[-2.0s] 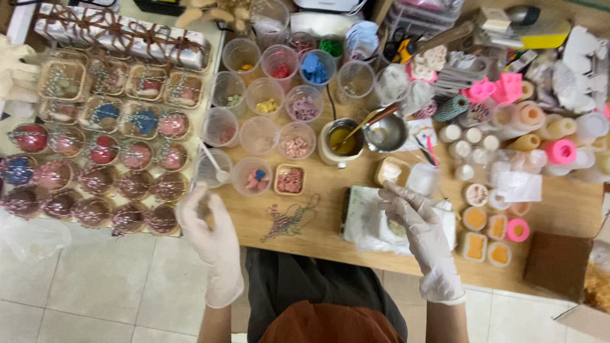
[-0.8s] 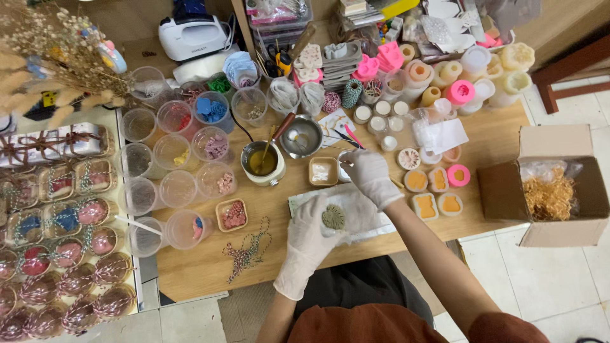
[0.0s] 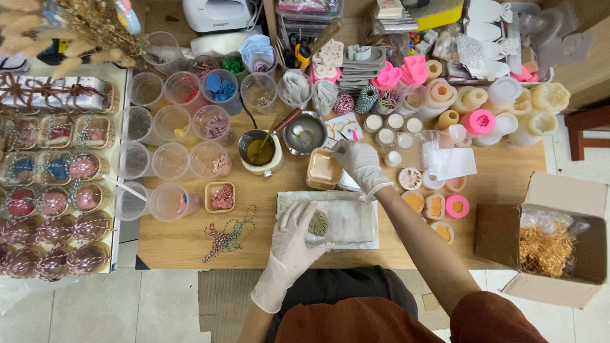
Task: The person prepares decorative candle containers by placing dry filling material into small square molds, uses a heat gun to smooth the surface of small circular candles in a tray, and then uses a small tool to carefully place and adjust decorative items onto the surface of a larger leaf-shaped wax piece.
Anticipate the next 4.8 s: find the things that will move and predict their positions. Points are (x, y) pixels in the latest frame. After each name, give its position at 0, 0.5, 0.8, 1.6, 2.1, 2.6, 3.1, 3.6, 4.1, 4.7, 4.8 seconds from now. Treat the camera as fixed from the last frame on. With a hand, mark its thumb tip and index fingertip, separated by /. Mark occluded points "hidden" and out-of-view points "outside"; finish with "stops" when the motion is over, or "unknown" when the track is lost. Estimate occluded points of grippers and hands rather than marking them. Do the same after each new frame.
square tan container: (324, 168) (356, 226) (377, 229) stops
large clump of golden shredded filler: hidden hidden hidden (566, 257) outside outside outside outside outside (401, 221) (396, 220)
left hand: (330, 245)/(315, 204) (348, 244)/(335, 197) (385, 257)/(386, 214) outside outside (596, 245)/(596, 232) outside (569, 253)/(578, 247) (607, 264)/outside (355, 292)/(358, 276) (343, 291)/(345, 275)
right hand: (335, 157)/(337, 154) (368, 213)/(367, 205) (407, 223)/(413, 201) (596, 262)/(599, 263) outside outside outside outside outside (413, 230)/(404, 224) (406, 228)/(399, 222)

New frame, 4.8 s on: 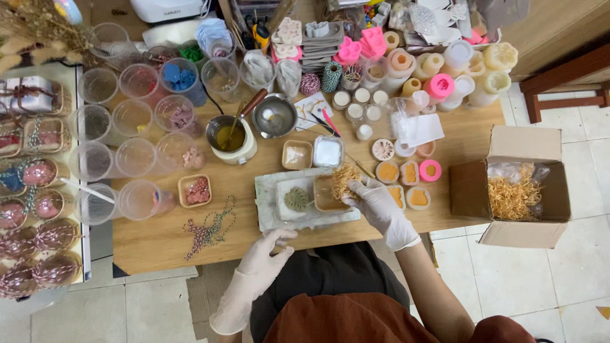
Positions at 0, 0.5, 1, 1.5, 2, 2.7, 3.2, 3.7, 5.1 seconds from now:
large clump of golden shredded filler: (345, 180) (330, 198) stops
small tuft of golden shredded filler: hidden hidden hidden hidden hidden hidden hidden (561, 188) outside
left hand: (293, 251)/(293, 236) (303, 224)/(297, 198) (321, 210)/(323, 195) (334, 217)/(332, 192) (334, 221)/(332, 196) (342, 215)/(335, 200) (418, 217)/(422, 199) (567, 199)/(579, 157) (562, 205)/(571, 182)
right hand: (352, 184)/(346, 180) (336, 197)/(339, 186) (344, 205)/(343, 177) (351, 191)/(355, 167) (343, 180)/(342, 169) (365, 186)/(363, 172) (514, 192)/(521, 176) (571, 198)/(575, 195) outside

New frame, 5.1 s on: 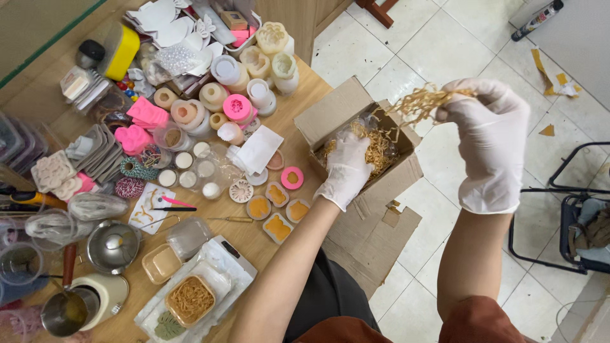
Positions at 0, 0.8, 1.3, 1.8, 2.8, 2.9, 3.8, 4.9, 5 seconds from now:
square tan container: (191, 300) (191, 300) (188, 306) (188, 305) (184, 310) (183, 309) (168, 322) stops
large clump of golden shredded filler: (191, 300) (191, 300) (189, 305) (189, 306) (180, 315) (179, 312) (169, 322) stops
small tuft of golden shredded filler: (421, 103) (173, 321) (178, 311) (181, 310) (177, 316) (178, 313) hidden hidden hidden
awl with wooden handle: (234, 219) (234, 219) (234, 219) (234, 219) (234, 219) (234, 219) (234, 219) (212, 228) (204, 228)
left hand: (373, 168)/(368, 142) outside outside/(176, 332) outside/(178, 325) outside/(172, 336) outside/(174, 340) outside/(167, 338) outside outside
right hand: (447, 99)/(450, 93) (183, 305)/(181, 298) (191, 303)/(194, 293) (186, 299)/(182, 279) (182, 309)/(175, 305) (189, 309)/(180, 307) (228, 250)/(224, 236) (206, 241)/(206, 229) (187, 246)/(193, 230)

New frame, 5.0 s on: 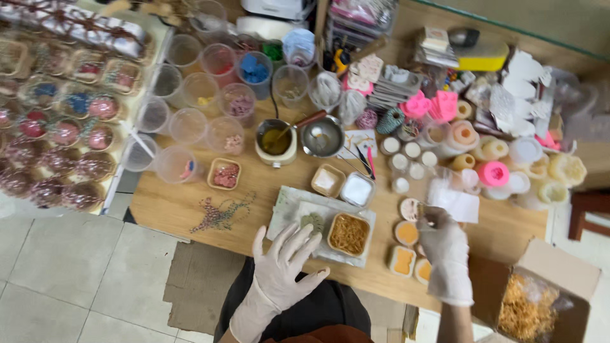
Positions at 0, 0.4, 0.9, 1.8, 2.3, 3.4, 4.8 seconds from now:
awl with wooden handle: (426, 219) (217, 215) outside outside outside outside outside
left hand: (327, 270)/(318, 235) (110, 224)/(83, 191) outside outside outside outside outside
right hand: (420, 217)/(426, 213) (247, 213)/(245, 212) outside (31, 131)/(41, 123) (34, 156)/(47, 149) outside outside

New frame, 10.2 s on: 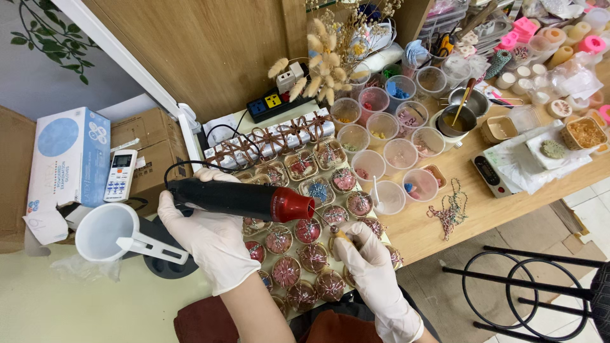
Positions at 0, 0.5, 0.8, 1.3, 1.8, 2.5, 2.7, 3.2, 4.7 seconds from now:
awl with wooden handle: (338, 232) (340, 233) (340, 232) (340, 232) (340, 231) (340, 230) (340, 229) (342, 226) (378, 241)
black and red heat gun: (242, 199) (244, 199) (245, 198) (244, 198) (244, 198) (245, 195) (245, 194) (244, 191) (143, 143)
left hand: (162, 190)/(190, 177) (166, 189)/(192, 175) (166, 188)/(192, 177) (166, 189)/(191, 179) (166, 189)/(195, 176) (165, 186)/(188, 173) (164, 185)/(188, 171) (165, 179)/(188, 171) (138, 98)/(129, 112)
right hand: (340, 243)/(337, 236) (342, 242)/(337, 235) (343, 244)/(339, 232) (343, 242)/(339, 231) (344, 243)/(340, 230) (344, 242)/(340, 230) (345, 241)/(342, 230) (344, 239)/(342, 227) (383, 252)/(382, 242)

